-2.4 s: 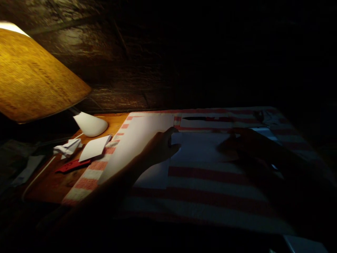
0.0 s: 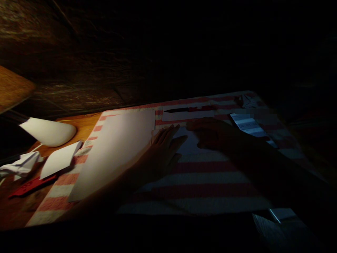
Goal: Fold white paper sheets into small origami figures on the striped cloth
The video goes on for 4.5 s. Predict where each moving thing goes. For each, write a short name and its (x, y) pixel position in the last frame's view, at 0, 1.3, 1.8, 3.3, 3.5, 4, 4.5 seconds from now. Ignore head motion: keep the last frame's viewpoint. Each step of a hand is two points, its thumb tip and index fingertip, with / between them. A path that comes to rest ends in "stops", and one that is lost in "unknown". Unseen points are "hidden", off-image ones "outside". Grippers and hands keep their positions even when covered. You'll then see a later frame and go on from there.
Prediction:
small white paper sheet: (190, 143) (189, 142) (187, 144) (180, 141) (182, 141) (182, 143) (185, 142)
left hand: (178, 154)/(188, 139) (178, 155)/(188, 140) (180, 157)/(186, 140) (182, 158)/(178, 135) (182, 160)/(182, 134) (187, 165)/(186, 133) (186, 165)/(184, 135)
right hand: (199, 147)/(188, 129) (199, 148)/(188, 129) (199, 147)/(188, 132) (180, 159)/(192, 130) (177, 160)/(189, 130) (177, 167)/(181, 133) (183, 160)/(188, 132)

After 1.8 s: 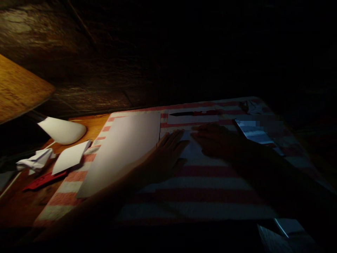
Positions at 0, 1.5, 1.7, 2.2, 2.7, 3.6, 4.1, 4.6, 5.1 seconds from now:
small white paper sheet: (192, 147) (185, 144) (186, 144) (186, 146) (190, 145) (186, 147) (189, 144) (186, 145) (185, 145)
left hand: (184, 160)/(190, 144) (186, 161)/(183, 138) (186, 163)/(187, 138) (190, 168)/(191, 136) (190, 168)/(189, 138) (190, 169)/(189, 137) (191, 165)/(187, 138) (190, 163)/(190, 136) (186, 162)/(185, 137)
right hand: (203, 151)/(193, 136) (184, 161)/(196, 133) (181, 163)/(193, 134) (181, 170)/(186, 136) (187, 163)/(193, 135) (181, 167)/(187, 136) (187, 162)/(201, 134) (183, 161)/(188, 138) (187, 156)/(200, 136)

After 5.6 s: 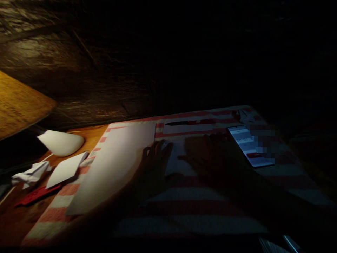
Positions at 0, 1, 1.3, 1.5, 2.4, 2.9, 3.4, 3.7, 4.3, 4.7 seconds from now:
small white paper sheet: (180, 155) (186, 166) (185, 166) (185, 166) (177, 145) (181, 149) (180, 153) (180, 157) (179, 148) (180, 152)
left hand: (179, 173)/(176, 146) (153, 141)/(150, 131) (143, 136)/(147, 132) (143, 135)/(147, 132) (167, 141)/(166, 150) (172, 147)/(171, 153) (168, 147)/(171, 146) (163, 145)/(170, 141) (173, 149)/(171, 141) (158, 140)/(164, 134)
right hand: (187, 157)/(203, 143) (191, 155)/(188, 148) (188, 157)/(186, 151) (189, 158)/(186, 154) (188, 142)/(195, 145) (189, 142)/(193, 145) (192, 142)/(190, 141) (197, 143)/(190, 142) (190, 144)/(190, 139) (188, 147)/(192, 151)

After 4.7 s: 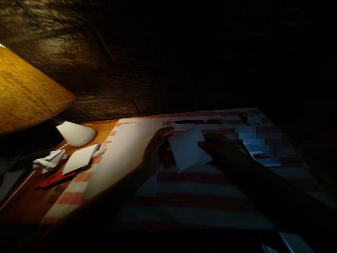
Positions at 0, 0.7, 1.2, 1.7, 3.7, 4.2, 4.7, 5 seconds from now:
small white paper sheet: (189, 148) (181, 137) (172, 146) hidden (187, 154) (187, 156) (187, 160) (185, 163)
left hand: (168, 135)/(173, 131) (172, 136)/(171, 144) (173, 141)/(174, 144) unknown
right hand: (196, 143)/(199, 148) (207, 134)/(197, 146) (202, 143)/(199, 153) unknown

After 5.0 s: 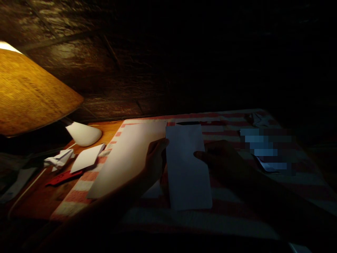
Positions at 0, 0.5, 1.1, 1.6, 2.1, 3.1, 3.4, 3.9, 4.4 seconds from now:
small white paper sheet: (188, 165) (187, 170) (185, 172) (188, 158) (184, 176) (177, 199) (174, 192) (181, 192) (179, 198)
left hand: (169, 140)/(170, 147) (167, 138)/(167, 146) (166, 131)/(166, 142) (178, 139)/(178, 148) (185, 150)/(183, 157) (192, 175)/(174, 180) (187, 169)/(178, 178) (190, 163)/(184, 173) (189, 162)/(181, 168)
right hand: (194, 153)/(201, 163) (192, 156)/(205, 167) (190, 159)/(205, 169) (196, 146)/(200, 155) (206, 139)/(213, 145) (201, 159)/(204, 162) (205, 145)/(209, 151) (196, 151)/(202, 155) (193, 156)/(201, 160)

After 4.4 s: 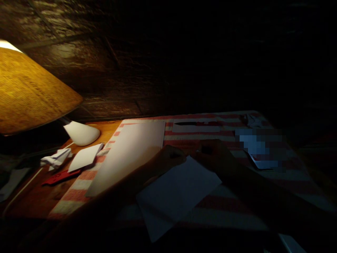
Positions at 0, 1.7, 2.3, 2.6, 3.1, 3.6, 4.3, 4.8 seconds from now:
small white paper sheet: (176, 195) (187, 145) (186, 153) (185, 153) (188, 148) (189, 144) (185, 145) (185, 177)
left hand: (187, 161)/(179, 167) (169, 137)/(166, 136) (172, 143)/(169, 144) (171, 140)/(169, 141) (168, 138)/(167, 138) (163, 133)/(163, 135) (160, 129)/(158, 131) (184, 167)/(185, 169)
right hand: (190, 155)/(197, 159) (206, 138)/(209, 140) (206, 140)/(210, 144) (207, 139)/(211, 143) (210, 133)/(221, 140) (213, 130)/(222, 136) (209, 133)/(216, 138) (199, 148)/(202, 147)

